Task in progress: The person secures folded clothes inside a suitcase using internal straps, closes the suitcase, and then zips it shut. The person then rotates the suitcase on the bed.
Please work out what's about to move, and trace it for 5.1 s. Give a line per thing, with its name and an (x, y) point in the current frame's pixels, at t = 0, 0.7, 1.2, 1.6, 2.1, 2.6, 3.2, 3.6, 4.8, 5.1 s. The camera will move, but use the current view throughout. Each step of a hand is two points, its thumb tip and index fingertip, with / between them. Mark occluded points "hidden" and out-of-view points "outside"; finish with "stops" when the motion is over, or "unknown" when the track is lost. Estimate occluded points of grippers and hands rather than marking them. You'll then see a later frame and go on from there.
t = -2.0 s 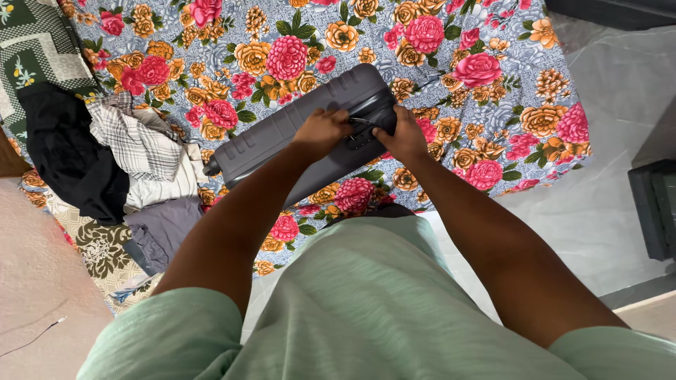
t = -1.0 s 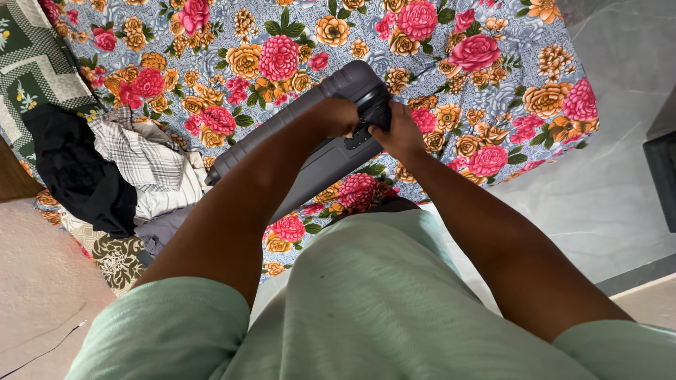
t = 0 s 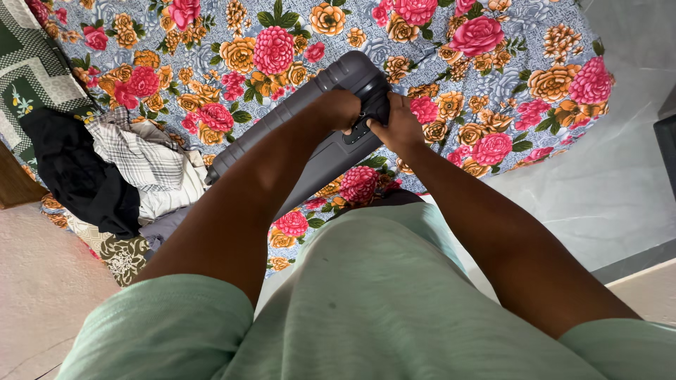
dark gray hard-shell suitcase: (302, 132) (299, 138) (297, 137) (298, 143) (304, 162) (302, 161) (299, 158) (295, 158) (279, 146) (253, 112)
left hand: (345, 134)/(346, 125) (346, 134)/(346, 125) (346, 128)/(357, 111) (332, 134)/(340, 127) (330, 142)/(324, 131) (330, 142)/(325, 134) (289, 153)/(278, 147) (211, 184)/(207, 181) (210, 179)/(221, 191) (203, 170)/(208, 178)
right hand: (370, 125)/(392, 93) (369, 125)/(389, 94) (372, 118)/(388, 93) (372, 122)/(388, 97) (343, 142)/(357, 135) (344, 143)/(355, 132) (348, 125)/(362, 114) (338, 109)/(353, 89) (333, 94)/(342, 97) (316, 76)/(325, 69)

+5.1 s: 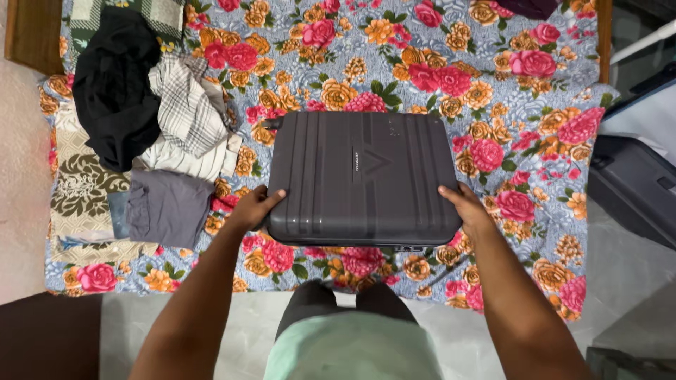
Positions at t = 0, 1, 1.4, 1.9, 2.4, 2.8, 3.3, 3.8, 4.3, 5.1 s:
dark gray hard-shell suitcase: (362, 177) (364, 180) (358, 188) (351, 182) (352, 180) (350, 180) (353, 184) (351, 190) (357, 192) (357, 203)
left hand: (283, 195)/(268, 197) (357, 254)/(350, 249) (389, 252)/(385, 248) (392, 238)/(391, 236) (394, 239)/(390, 234) (392, 237)/(393, 234) (393, 247)/(390, 238) (372, 251)/(377, 254) (290, 249)/(292, 250) (271, 239)/(270, 238)
right hand: (440, 191)/(440, 185) (423, 229)/(415, 233) (398, 246)/(395, 243) (387, 234)/(386, 230) (389, 242)/(387, 239) (391, 240)/(387, 240) (395, 243)/(391, 247) (406, 249)/(402, 252) (439, 240)/(432, 241) (451, 196)/(447, 200)

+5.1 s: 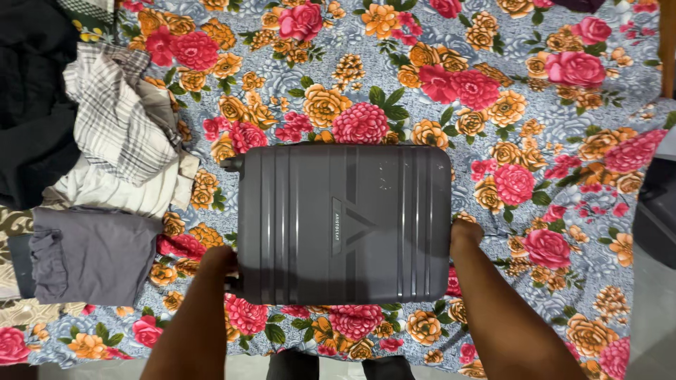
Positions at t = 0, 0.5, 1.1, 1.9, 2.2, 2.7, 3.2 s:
left hand: (237, 270)/(236, 268) (226, 191)/(225, 196) (233, 149)/(231, 154) (236, 136)/(232, 139) (239, 140)/(233, 142) (250, 129)/(242, 130) (300, 120)/(293, 116)
right hand: (458, 216)/(453, 221) (450, 186)/(447, 190) (422, 136)/(434, 140) (391, 127)/(399, 129) stops

